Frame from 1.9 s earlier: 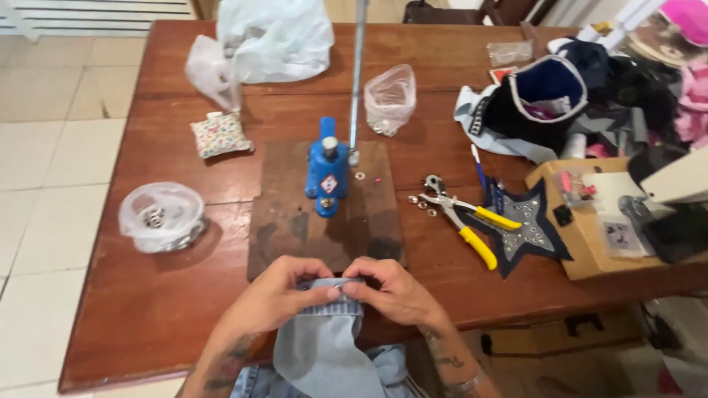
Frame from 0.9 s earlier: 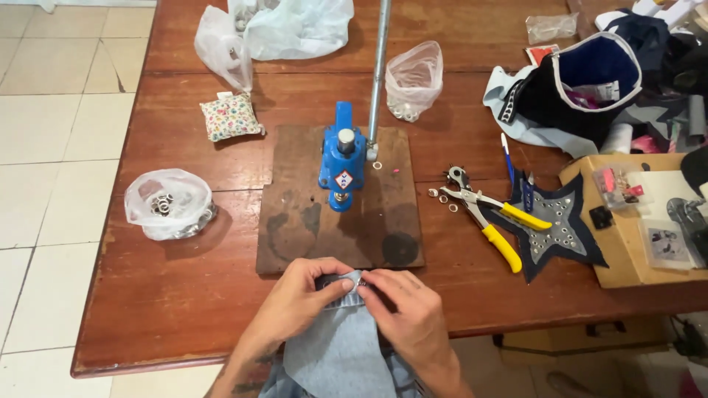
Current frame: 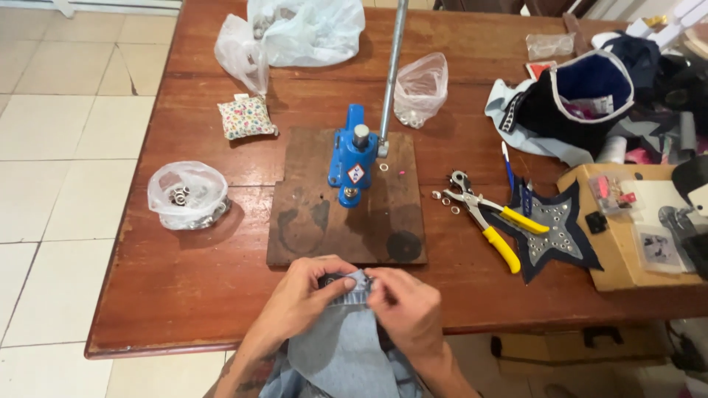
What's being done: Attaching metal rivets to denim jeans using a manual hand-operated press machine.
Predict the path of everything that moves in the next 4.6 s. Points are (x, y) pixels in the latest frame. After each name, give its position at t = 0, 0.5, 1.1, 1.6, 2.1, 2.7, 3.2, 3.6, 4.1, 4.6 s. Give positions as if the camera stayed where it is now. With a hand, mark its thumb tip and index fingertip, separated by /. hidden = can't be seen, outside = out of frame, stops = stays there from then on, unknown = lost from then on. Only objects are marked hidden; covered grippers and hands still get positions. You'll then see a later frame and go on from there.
light blue denim jeans: (337, 343) (328, 347) (328, 365) (326, 372) outside outside outside (340, 379) outside (360, 383)
silver metal eyelet: (371, 282) (402, 242) (432, 204) stops
left hand: (355, 281)/(363, 281) (345, 280)/(340, 292) (356, 291)/(350, 282) (332, 297)/(326, 305) (329, 372)/(323, 365) unknown
right hand: (381, 280)/(370, 275) (440, 212)/(441, 206) (359, 275)/(343, 246) (363, 311)/(354, 298) (380, 337)/(369, 323) outside (393, 358)/(424, 361) (358, 360)/(371, 370) outside/(435, 353) (415, 379)/(395, 355)

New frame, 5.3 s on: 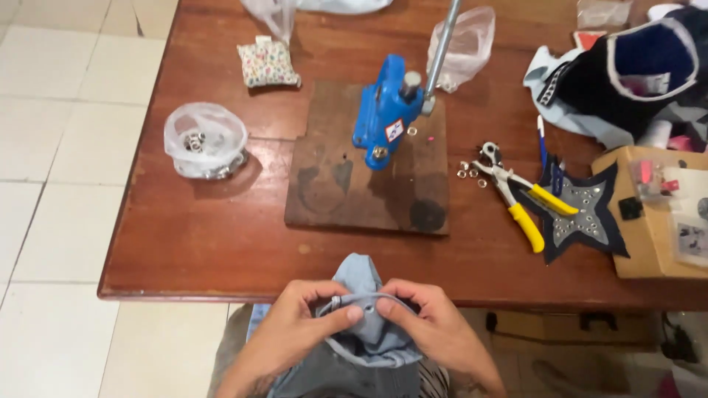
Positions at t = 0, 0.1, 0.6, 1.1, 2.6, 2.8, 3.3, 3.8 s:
light blue denim jeans: (363, 326) (362, 324) (356, 327) (365, 310) (368, 303) (370, 305) (371, 308) (376, 276)
left hand: (364, 308)/(363, 319) (362, 306)/(362, 309) (349, 309)/(364, 312) (359, 299)/(371, 302) (348, 289)/(365, 290) (348, 290)/(366, 295) (367, 260)/(370, 268) (376, 208)/(383, 206)
right hand: (377, 303)/(375, 315) (374, 303)/(370, 316) (363, 305)/(364, 321) (237, 152)/(243, 162) (382, 149)/(392, 137) (372, 147)/(380, 138) (381, 272)/(378, 259) (396, 201)/(390, 207)

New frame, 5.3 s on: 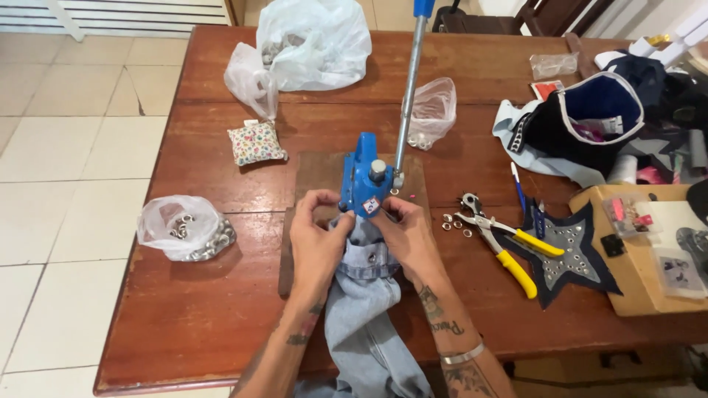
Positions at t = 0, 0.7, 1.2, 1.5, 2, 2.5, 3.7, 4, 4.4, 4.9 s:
thin metal washer ring: (395, 191) (395, 191) (395, 191) (395, 191) (408, 216) (425, 249) (383, 227) (374, 222) (362, 225) (360, 225)
left hand: (351, 215)/(341, 201) (367, 226)/(364, 215) (366, 228)/(363, 214) (366, 225)/(365, 212) (371, 224)/(364, 209) (368, 228)/(365, 211) (368, 227)/(363, 212) (366, 227)/(361, 214) (365, 227)/(360, 211) (365, 234)/(361, 216)
right hand: (360, 205)/(371, 223) (369, 211)/(374, 217) (367, 212)/(374, 218) (410, 185)/(413, 178) (396, 193)/(400, 186) (428, 257)/(428, 241) (447, 304)/(447, 309) (373, 220)/(380, 208) (362, 216)/(362, 209) (360, 225)/(361, 221)

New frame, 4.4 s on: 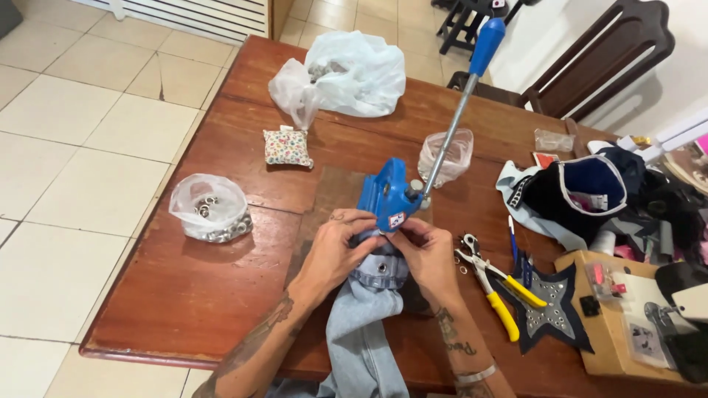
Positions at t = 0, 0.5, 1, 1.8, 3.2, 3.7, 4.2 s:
light blue denim jeans: (360, 315) (362, 314) (365, 308) (362, 301) (361, 291) stops
press lever with blue grip: (461, 105) (461, 105) (461, 105) (466, 105) (410, 293) (396, 298) (384, 302)
left hand: (383, 239)/(379, 224) (381, 246)/(380, 229) (384, 249)/(383, 230) (533, 34)/(502, 42) (423, 365)/(416, 352) unknown
right hand: (383, 228)/(384, 221) (380, 236)/(382, 232) (377, 237)/(383, 236) (382, 234)/(396, 238) (373, 173)/(385, 173) (382, 178)/(392, 174) (370, 178)/(384, 167)

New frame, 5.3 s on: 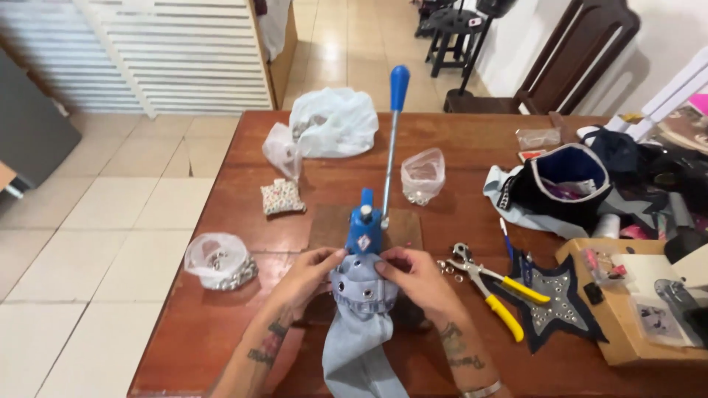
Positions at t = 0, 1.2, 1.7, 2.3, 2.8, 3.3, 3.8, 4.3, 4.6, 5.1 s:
light blue denim jeans: (360, 326) outside outside outside outside outside outside outside outside outside
silver metal eyelet: hidden outside outside outside (425, 338) (457, 281) hidden hidden hidden hidden
left hand: (349, 250)/(349, 251) outside/(345, 386) outside outside outside outside outside outside outside outside
right hand: (373, 269)/(374, 261) outside/(364, 390) outside outside outside/(377, 393) (464, 293)/(457, 278) (338, 356)/(333, 338) (207, 266)/(206, 273) (212, 260)/(205, 261) (210, 283)/(196, 275)

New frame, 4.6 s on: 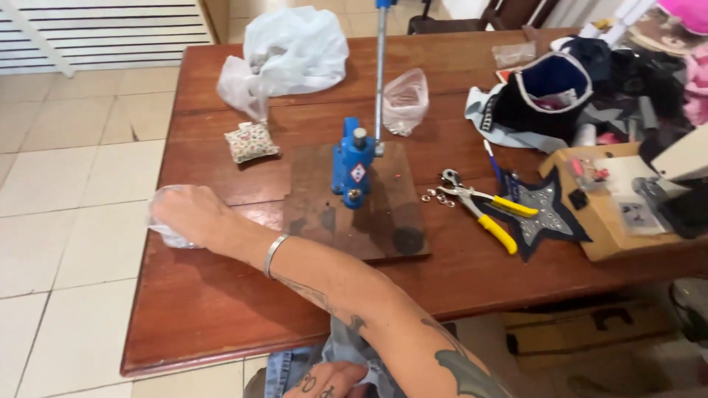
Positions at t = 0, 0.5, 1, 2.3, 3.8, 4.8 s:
light blue denim jeans: (343, 356) (370, 338) (368, 332) (367, 334) (356, 259) (358, 266)
left hand: (363, 380)/(367, 367) (370, 366)/(374, 354) (368, 354)/(378, 353) (377, 298)/(365, 299) (348, 192)/(343, 198) (354, 206)/(350, 194)
right hand: (181, 216)/(173, 218) (185, 234)/(165, 227) (361, 195)/(364, 185) (388, 278)/(381, 282) (350, 178)/(351, 190) (352, 190)/(362, 189)

